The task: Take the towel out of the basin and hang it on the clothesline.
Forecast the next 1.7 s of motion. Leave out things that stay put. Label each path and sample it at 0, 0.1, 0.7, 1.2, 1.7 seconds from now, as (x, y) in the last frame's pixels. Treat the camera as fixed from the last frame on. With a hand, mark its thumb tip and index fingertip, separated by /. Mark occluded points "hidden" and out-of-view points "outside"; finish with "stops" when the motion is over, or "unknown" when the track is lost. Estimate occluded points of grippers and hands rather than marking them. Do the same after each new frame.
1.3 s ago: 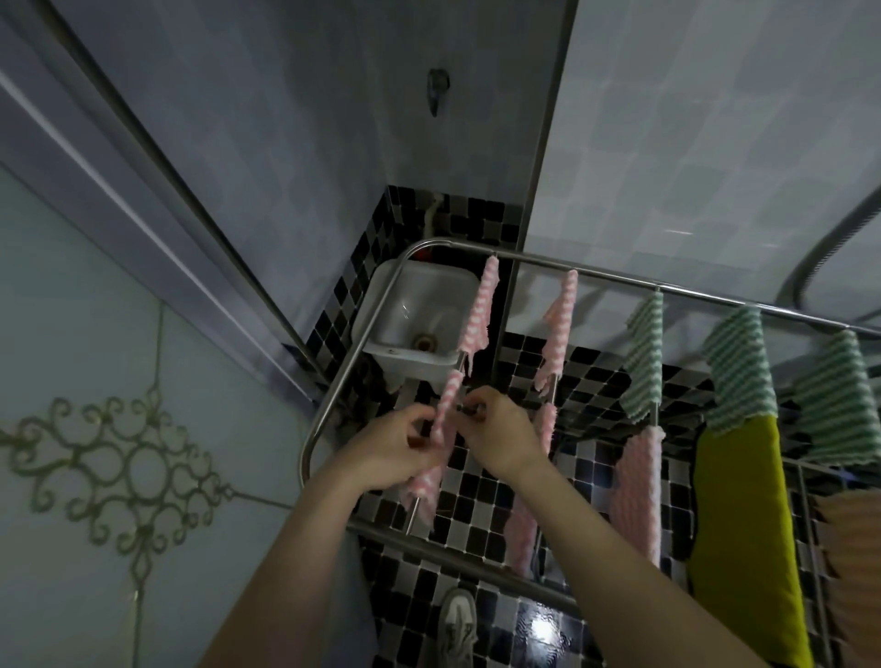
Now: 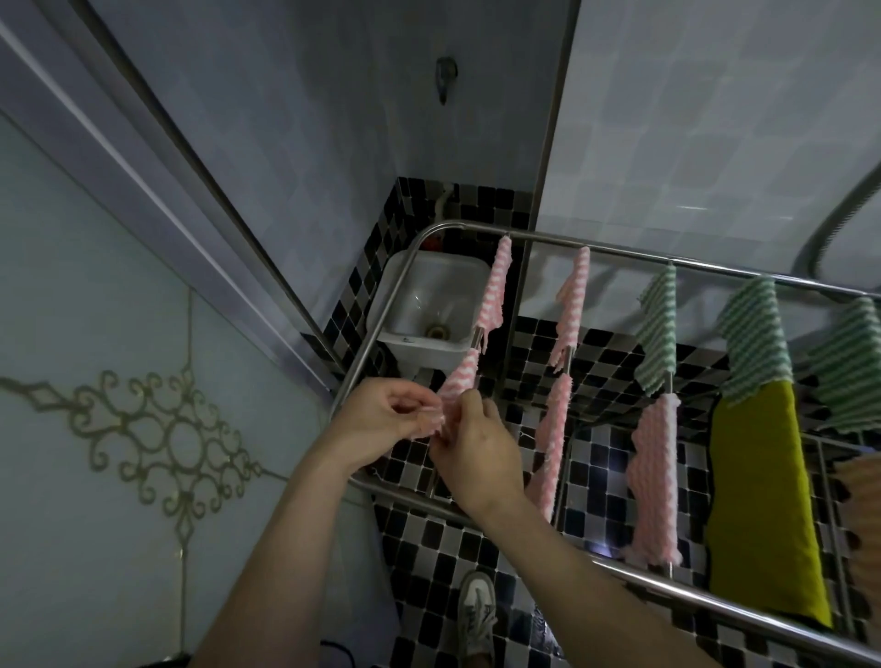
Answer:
pink striped towel: (449, 404) (444, 403) (454, 419) (453, 420) (461, 424)
left hand: (441, 419)/(445, 402) (433, 434)/(444, 407) (384, 444)/(418, 462) (457, 469)/(452, 406) (467, 415)/(477, 355)
right hand: (432, 434)/(454, 409) (437, 432)/(453, 411) (444, 454)/(436, 461) (470, 360)/(469, 370) (565, 391)/(564, 395)

